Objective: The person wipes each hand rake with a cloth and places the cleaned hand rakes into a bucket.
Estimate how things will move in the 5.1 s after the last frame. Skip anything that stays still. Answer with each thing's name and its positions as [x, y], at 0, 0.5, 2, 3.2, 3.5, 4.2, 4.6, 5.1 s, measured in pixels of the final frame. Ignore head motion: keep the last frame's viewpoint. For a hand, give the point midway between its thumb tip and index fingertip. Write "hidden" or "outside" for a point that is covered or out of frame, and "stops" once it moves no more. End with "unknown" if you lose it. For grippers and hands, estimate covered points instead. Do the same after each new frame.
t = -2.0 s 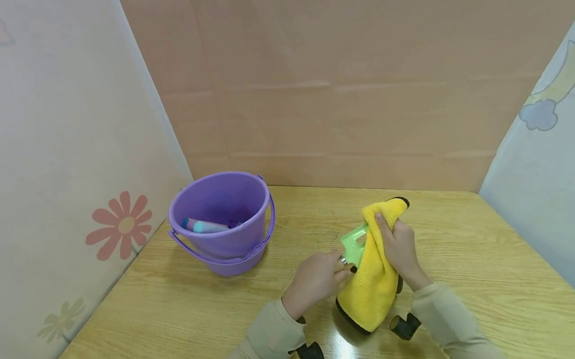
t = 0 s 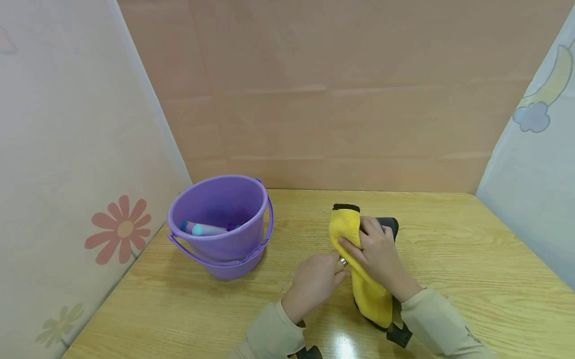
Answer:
yellow cloth with dark trim: [365, 263] [364, 267] [389, 260] [370, 279] [371, 279] [375, 278] [380, 274] [382, 273]
right hand: [350, 240] [352, 236] [404, 222] [350, 252] [355, 245] [372, 237] [387, 240] [401, 232]

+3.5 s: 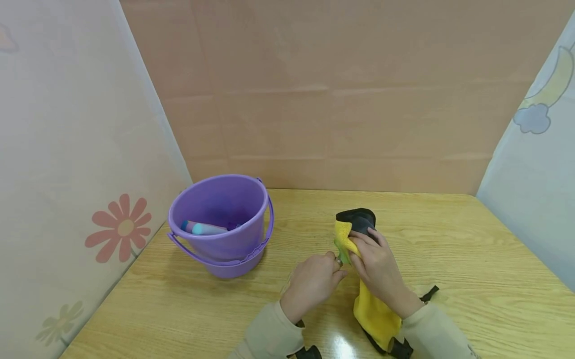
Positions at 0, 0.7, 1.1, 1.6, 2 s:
yellow cloth with dark trim: [371, 279] [375, 278] [380, 274] [381, 273] [371, 274]
right hand: [355, 246] [373, 237] [387, 240] [401, 233] [391, 231]

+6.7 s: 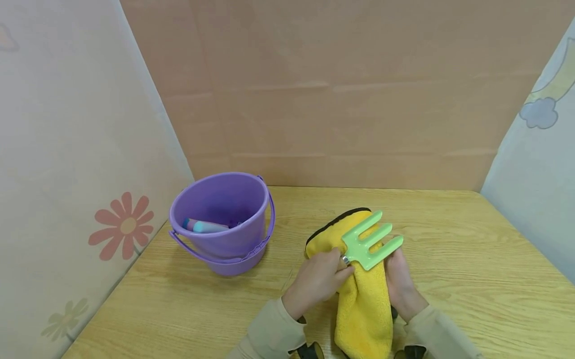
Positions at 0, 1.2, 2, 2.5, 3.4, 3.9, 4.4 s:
green hand rake with wooden handle: [356, 252] [355, 259] [354, 250] [358, 251] [356, 255] [356, 259] [351, 266]
left hand: [352, 275] [348, 284] [351, 275] [358, 273] [352, 280] [350, 284] [344, 291]

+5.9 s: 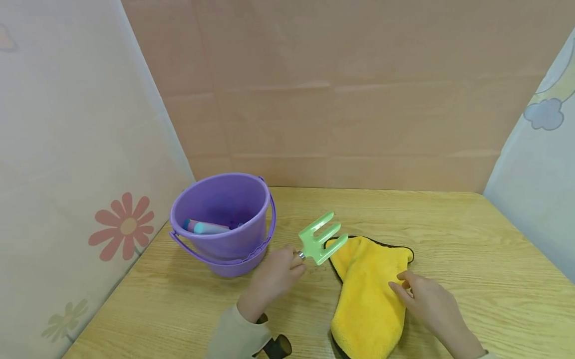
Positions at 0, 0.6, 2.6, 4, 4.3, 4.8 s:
green hand rake with wooden handle: [311, 248] [300, 242] [239, 212] [225, 221] [235, 225] hidden
left hand: [303, 271] [295, 264] [238, 239] [222, 222] [226, 223] [233, 224]
right hand: [402, 289] [404, 293] [403, 300] stops

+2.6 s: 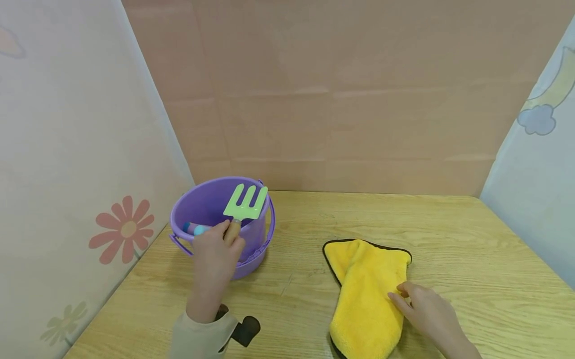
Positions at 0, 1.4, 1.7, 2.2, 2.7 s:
green hand rake with wooden handle: [239, 214] [225, 223] [235, 227] hidden hidden
left hand: [238, 241] [222, 224] [225, 225] [233, 226] [234, 226]

